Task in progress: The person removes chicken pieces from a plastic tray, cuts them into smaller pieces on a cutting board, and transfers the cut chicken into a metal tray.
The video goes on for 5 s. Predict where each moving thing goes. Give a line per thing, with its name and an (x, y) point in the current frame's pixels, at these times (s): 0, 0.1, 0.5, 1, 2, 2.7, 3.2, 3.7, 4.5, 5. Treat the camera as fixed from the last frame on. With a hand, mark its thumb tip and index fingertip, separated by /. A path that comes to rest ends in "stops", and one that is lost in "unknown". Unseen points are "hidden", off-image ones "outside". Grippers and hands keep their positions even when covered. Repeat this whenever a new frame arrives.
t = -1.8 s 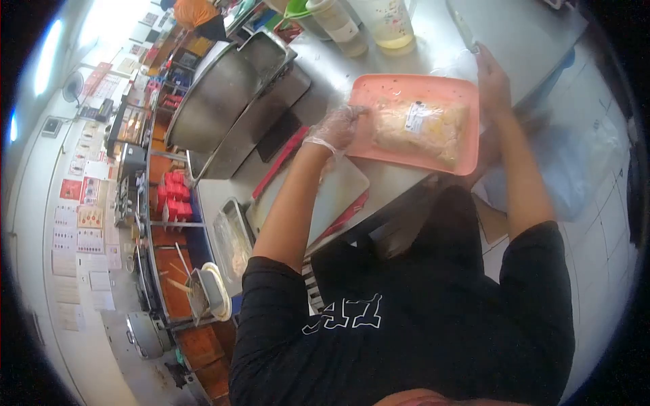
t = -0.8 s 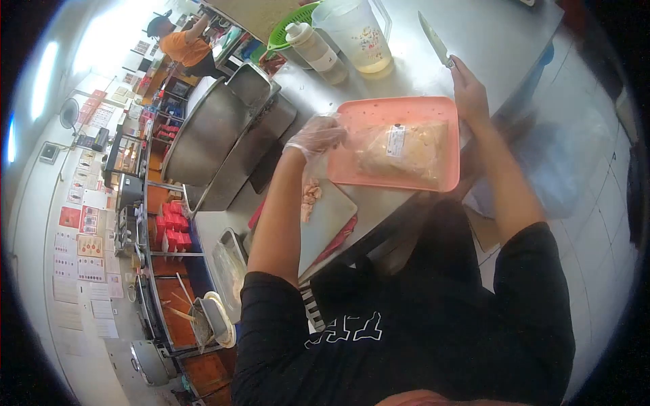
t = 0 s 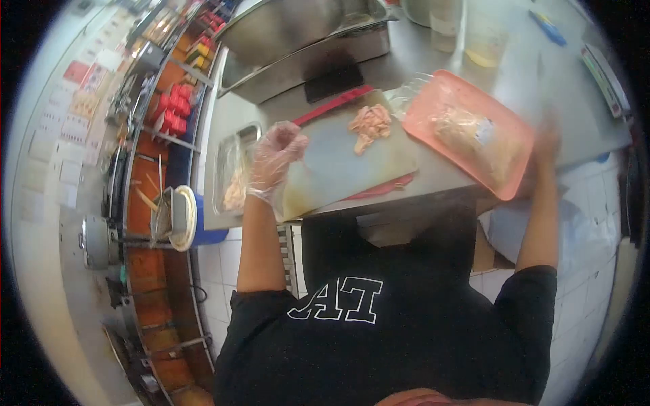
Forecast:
kitchen knife: (545, 99) (547, 96) (533, 94) (397, 152) (351, 157) (319, 176) (328, 179) (326, 185) (320, 163) (331, 172)
small raw chicken piece: (291, 140) (313, 159) (330, 161) (297, 167) (313, 170) (312, 166) (312, 168) (312, 169) (322, 161) (322, 167)
left hand: (305, 135)/(302, 138) (319, 160)/(318, 149) (332, 167)/(326, 171) (299, 163)/(300, 169) (297, 176)/(294, 180) (311, 177)/(310, 173) (310, 178)/(312, 177) (311, 180)/(308, 179) (314, 165)/(310, 162) (311, 166)/(311, 166)
right hand: (543, 113)/(549, 104) (545, 113)/(552, 103) (535, 125)/(539, 105) (432, 182)/(422, 161) (376, 179)/(371, 160) (347, 197)/(339, 179) (357, 199)/(349, 182) (358, 206)/(345, 184) (348, 188)/(340, 164) (364, 198)/(348, 175)

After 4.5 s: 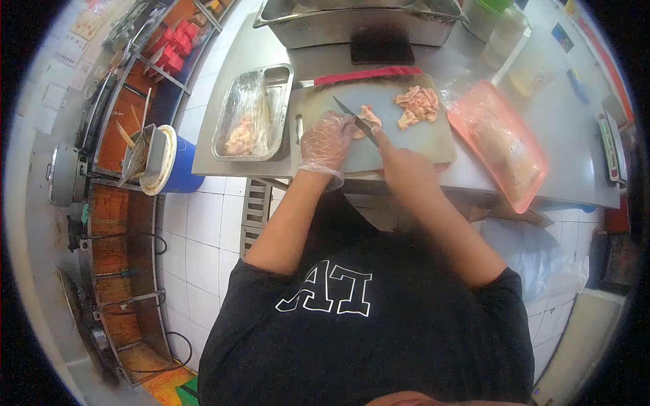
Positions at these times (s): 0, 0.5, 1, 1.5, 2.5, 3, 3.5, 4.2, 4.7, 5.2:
kitchen knife: (363, 126) (374, 138) (397, 161) (411, 123) (585, 151) (571, 149) stops
small raw chicken piece: (363, 125) (360, 132) (354, 139) (346, 140) hidden hidden hidden hidden hidden (385, 123)
left hand: (354, 126)/(348, 121) (350, 126)/(347, 127) (346, 133)/(340, 132) (335, 152)/(323, 149) (454, 123)/(465, 116) (482, 114)/(476, 115) (496, 119)/(488, 112) (492, 112)/(484, 103) (484, 108)/(483, 100) (437, 91)/(436, 88)
right hand: (388, 160)/(383, 133) (402, 174)/(392, 147) (430, 201)/(423, 174) (432, 155)/(426, 136) (574, 169)/(581, 158) (566, 163)/(568, 161) (571, 162)/(574, 158) (571, 162)/(573, 159) (571, 162)/(572, 158) (566, 161)/(567, 158)

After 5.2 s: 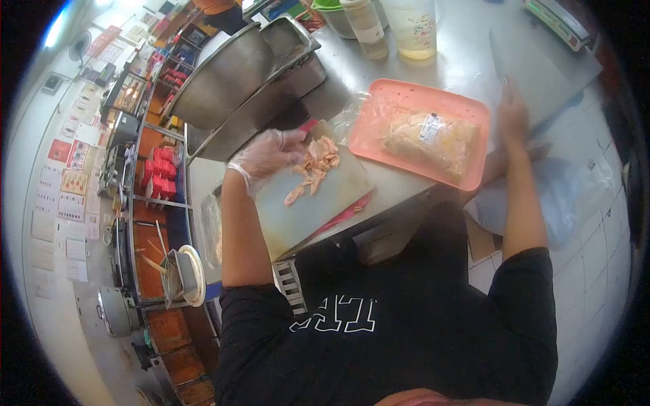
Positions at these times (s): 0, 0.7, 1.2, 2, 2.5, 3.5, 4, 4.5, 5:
kitchen knife: (502, 67) (503, 66) (500, 64) (500, 64) (500, 64) (502, 73) (502, 67) (304, 217) (315, 184)
large raw chicken piece: hidden hidden hidden (388, 123) (386, 106) (234, 202) (273, 234) (256, 229) (271, 224)
left hand: (304, 152)/(310, 143) (376, 120)/(380, 116) (400, 127)/(399, 122) (389, 129)/(385, 125) (377, 91)/(376, 88) (207, 175)/(224, 184) (263, 226)/(257, 223) (254, 224)/(258, 222) (278, 198)/(269, 193)

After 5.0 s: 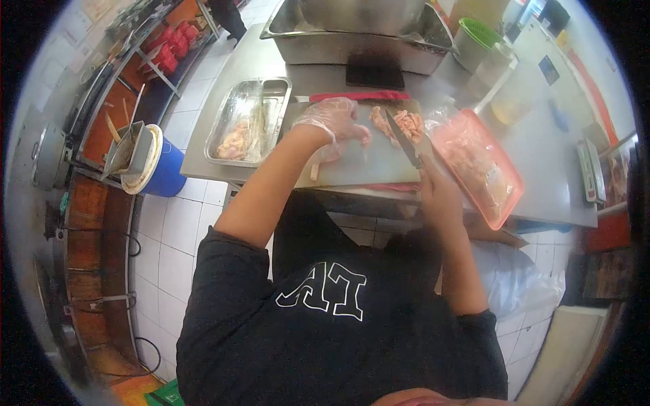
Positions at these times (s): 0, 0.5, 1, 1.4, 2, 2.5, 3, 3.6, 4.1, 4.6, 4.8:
kitchen knife: (407, 145) (368, 161) (400, 149) (417, 146) (372, 158) (421, 153) (377, 149) (370, 161) (372, 163) (364, 156) (375, 172)
large raw chicken piece: (331, 150) (340, 148) (335, 149) (364, 120) (331, 133) (358, 132) (358, 144) (361, 144) (359, 143) (356, 146) (357, 148)
left hand: (364, 132)/(348, 121) (338, 148)/(325, 152) (320, 135)/(321, 128) (368, 97)/(370, 98) (330, 116)/(334, 114) (345, 116)/(347, 113) (351, 152)/(339, 149) (356, 151)/(353, 147) (357, 149)/(351, 147) stops
right hand: (424, 173)/(423, 155) (392, 188)/(389, 169) (419, 178)/(417, 159) (434, 181)/(433, 159) (393, 188)/(390, 170) (435, 183)/(436, 164) (395, 180)/(393, 162) (389, 202)/(386, 175) (391, 203)/(390, 176) (385, 193)/(380, 165) (399, 215)/(393, 185)

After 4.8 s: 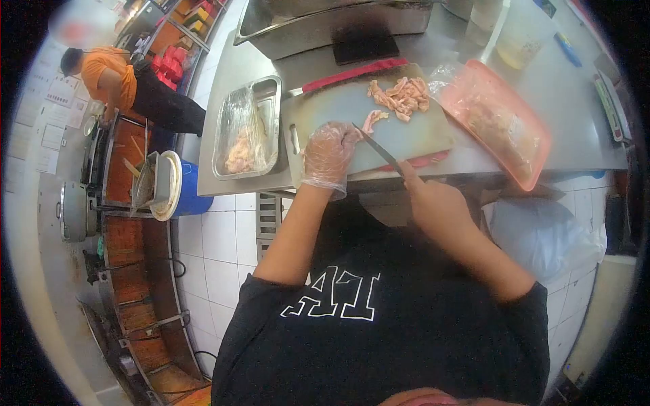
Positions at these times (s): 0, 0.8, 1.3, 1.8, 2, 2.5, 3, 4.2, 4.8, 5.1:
kitchen knife: (384, 153) (374, 144) (365, 124) (357, 126) (365, 136) (390, 160) (356, 125) (378, 141) (375, 134) (388, 146)
large raw chicken piece: (361, 131) (357, 132) (354, 135) (349, 140) (350, 142) (349, 133) (359, 139) (356, 141) (363, 135) (363, 137)
right hand: (419, 195)/(407, 163) (411, 184)/(397, 152) (391, 155)/(384, 129) (385, 153)/(381, 131) (392, 169)/(388, 141) (420, 196)/(414, 168) (383, 154)/(377, 132) (406, 168)/(401, 149) (402, 164)/(394, 143) (418, 179)/(406, 152)

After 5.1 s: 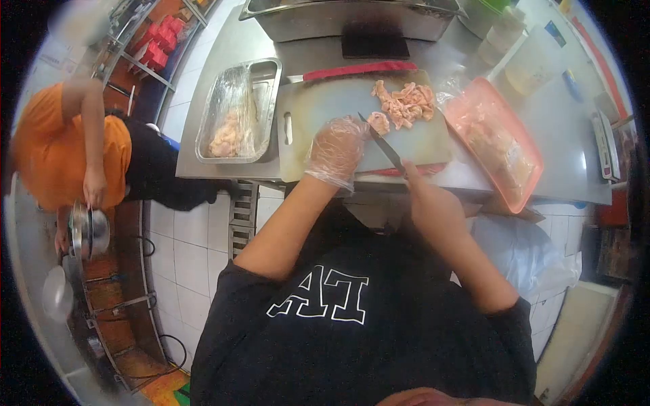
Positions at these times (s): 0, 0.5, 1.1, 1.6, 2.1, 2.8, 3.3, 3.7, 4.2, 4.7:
kitchen knife: (388, 150) (386, 151) (385, 121) (373, 123) (411, 151) (432, 138) (422, 137) (406, 137) (384, 141) (390, 158)
large raw chicken piece: (363, 137) (358, 144) (357, 136) (360, 138) (350, 140) (346, 107) (379, 126) (378, 133) stops
left hand: (358, 139)/(359, 132) (359, 138)/(357, 134) (356, 142)/(347, 139) (361, 133)/(354, 124) (341, 109)/(339, 100) (351, 91)/(353, 98) (359, 129)/(345, 118) (375, 144)/(364, 138) (359, 148)/(349, 142) (367, 144)/(366, 138)
right hand: (414, 188)/(406, 159) (414, 189)/(407, 162) (404, 153)/(403, 126) (391, 160)/(388, 135) (438, 186)/(433, 162) (452, 178)/(452, 149) (445, 178)/(442, 154) (431, 170)/(427, 147) (413, 175)/(407, 151) (415, 202)/(409, 171)

